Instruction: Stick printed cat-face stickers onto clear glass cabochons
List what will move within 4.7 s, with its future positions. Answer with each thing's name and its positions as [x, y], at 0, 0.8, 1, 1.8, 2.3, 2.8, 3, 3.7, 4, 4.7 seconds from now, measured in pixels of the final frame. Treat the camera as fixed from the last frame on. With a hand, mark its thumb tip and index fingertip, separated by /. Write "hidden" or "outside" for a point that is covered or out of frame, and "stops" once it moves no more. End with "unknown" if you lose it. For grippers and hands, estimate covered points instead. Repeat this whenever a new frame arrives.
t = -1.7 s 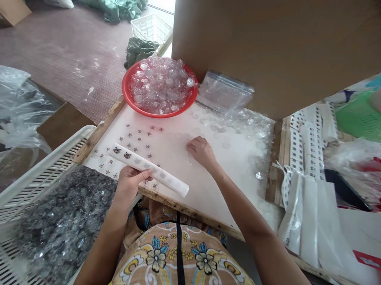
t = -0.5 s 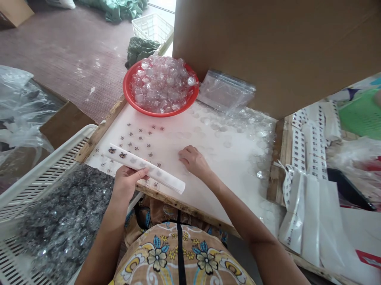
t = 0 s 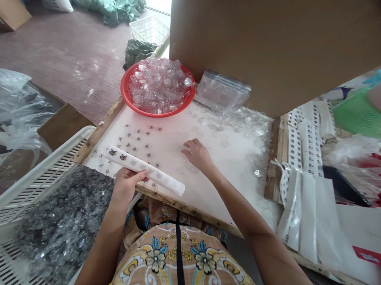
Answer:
white strip of cat-face stickers: [146, 169] [150, 167] [147, 169] [157, 170] [158, 167] [153, 176] [152, 174] [151, 174] [167, 186] [157, 178]
clear glass cabochon: hidden hidden hidden hidden hidden [187, 166] [187, 170] [169, 169] [168, 169] [165, 171]
left hand: [149, 171]/[147, 166] [152, 168]/[150, 164] [150, 170]/[148, 165] [161, 170]/[158, 165] [172, 180]/[165, 181] [156, 176]/[153, 173] [155, 174]/[152, 171] [154, 174]/[152, 170] [168, 182]/[164, 184] [159, 177]/[157, 176]
right hand: [185, 149]/[184, 146] [192, 137]/[188, 130] [196, 138]/[191, 134] [184, 160]/[180, 156] [153, 161]/[153, 161] [190, 163]/[192, 165] [188, 170]/[189, 172] [174, 167]/[171, 164] [147, 160]/[147, 156] [184, 156]/[186, 159]

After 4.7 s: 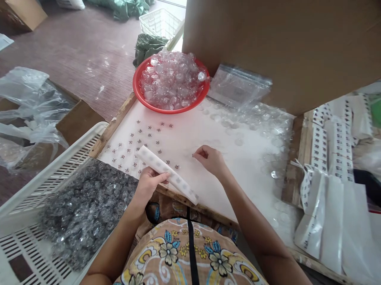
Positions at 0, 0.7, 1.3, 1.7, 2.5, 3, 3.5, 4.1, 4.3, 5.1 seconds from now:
white strip of cat-face stickers: [168, 174] [163, 172] [135, 204] [167, 196] [153, 159] [148, 161] [141, 164] [140, 164] [143, 164] [145, 163]
clear glass cabochon: hidden hidden hidden hidden hidden hidden [188, 152] [183, 155] stops
left hand: [171, 173]/[169, 173] [166, 173]/[163, 171] [134, 168]/[136, 170] [161, 175]/[159, 169] [170, 159]/[172, 153] [163, 159]/[165, 154] [156, 163]/[157, 158] [156, 162]/[157, 158] [159, 163]/[161, 158] [161, 162]/[161, 157]
right hand: [196, 153]/[198, 156] [184, 160]/[182, 154] [173, 160]/[168, 156] [181, 157]/[169, 149] [185, 168]/[182, 162] [189, 161]/[188, 163] [190, 150]/[191, 151] [186, 150]/[181, 146] [177, 164]/[174, 163] [185, 156]/[188, 157]

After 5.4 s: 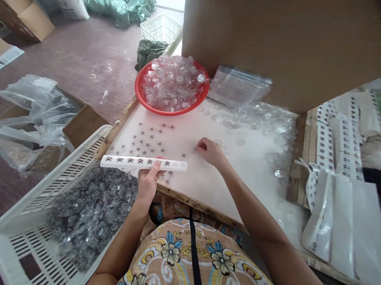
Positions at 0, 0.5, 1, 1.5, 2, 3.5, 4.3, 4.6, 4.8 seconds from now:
white strip of cat-face stickers: [144, 164] [146, 164] [149, 163] [151, 163] [150, 162] [154, 161] [160, 162] [169, 164] [173, 166]
clear glass cabochon: hidden hidden hidden [199, 143] [198, 143] [186, 143] stops
left hand: [160, 162]/[161, 157] [160, 163]/[161, 157] [166, 164]/[165, 154] [165, 164]/[166, 158] [164, 163]/[166, 158] [162, 160]/[165, 152] [169, 163]/[169, 151] [164, 161]/[166, 156] [169, 163]/[169, 158]
right hand: [199, 148]/[200, 149] [193, 148]/[188, 146] [175, 164]/[175, 166] [202, 142]/[202, 143] [203, 143]/[201, 143] [209, 155]/[210, 156] [171, 169]/[172, 166] [179, 172]/[179, 167] [181, 166]/[180, 168]

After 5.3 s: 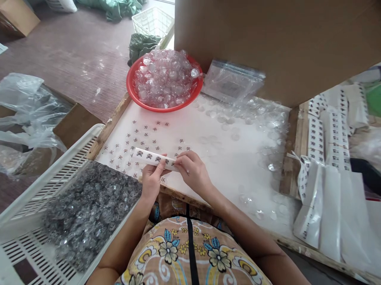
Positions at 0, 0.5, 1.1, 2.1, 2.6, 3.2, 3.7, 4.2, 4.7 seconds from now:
white strip of cat-face stickers: [169, 164] [164, 162] [168, 165] [170, 164] [171, 164] [172, 166] [171, 165] [186, 176] [191, 179]
left hand: [164, 161]/[166, 155] [159, 160]/[160, 156] [162, 163]/[162, 155] [168, 164]/[171, 157] [162, 159]/[166, 155] [164, 161]/[167, 157] [165, 162]/[168, 156] [179, 165]/[183, 164] [183, 166]/[187, 164]
right hand: [179, 163]/[176, 166] [208, 159]/[209, 160] [180, 156]/[178, 153] [176, 163]/[175, 165] [198, 156]/[199, 157] [218, 158]/[219, 159] [200, 164]/[198, 163] [204, 162]/[202, 164] [202, 164]/[200, 167]

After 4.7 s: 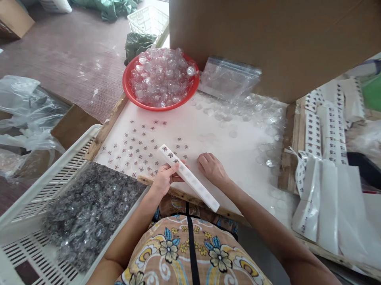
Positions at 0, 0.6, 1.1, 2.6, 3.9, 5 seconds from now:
white strip of cat-face stickers: [189, 177] [188, 177] [186, 177] [185, 177] [173, 161] [182, 169]
right hand: [200, 162]/[198, 165] [200, 165]/[197, 165] [201, 163]/[202, 165] [198, 159]/[197, 155] [177, 161]/[179, 162] [208, 148]/[206, 149]

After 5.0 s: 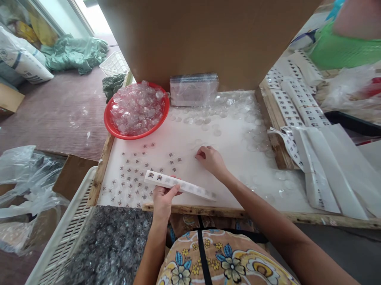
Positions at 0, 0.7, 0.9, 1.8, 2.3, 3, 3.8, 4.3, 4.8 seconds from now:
white strip of cat-face stickers: [180, 185] [168, 179] [175, 181] [183, 185] [185, 186] [187, 185] [185, 187] [176, 190] [156, 212]
left hand: [178, 184]/[175, 178] [184, 183]/[183, 185] [186, 184]/[185, 185] [181, 183]/[178, 177] [183, 185]/[180, 178] [185, 184]/[183, 179] [184, 187]/[181, 180] [173, 189]/[172, 183] [135, 204]/[135, 195]
right hand: [200, 156]/[198, 157] [166, 175]/[167, 175] [169, 177]/[169, 175] [201, 148]/[203, 149] [194, 161]/[191, 156] [182, 148]/[183, 151] [190, 146]/[188, 147] [179, 176]/[177, 152] [153, 172]/[145, 165]

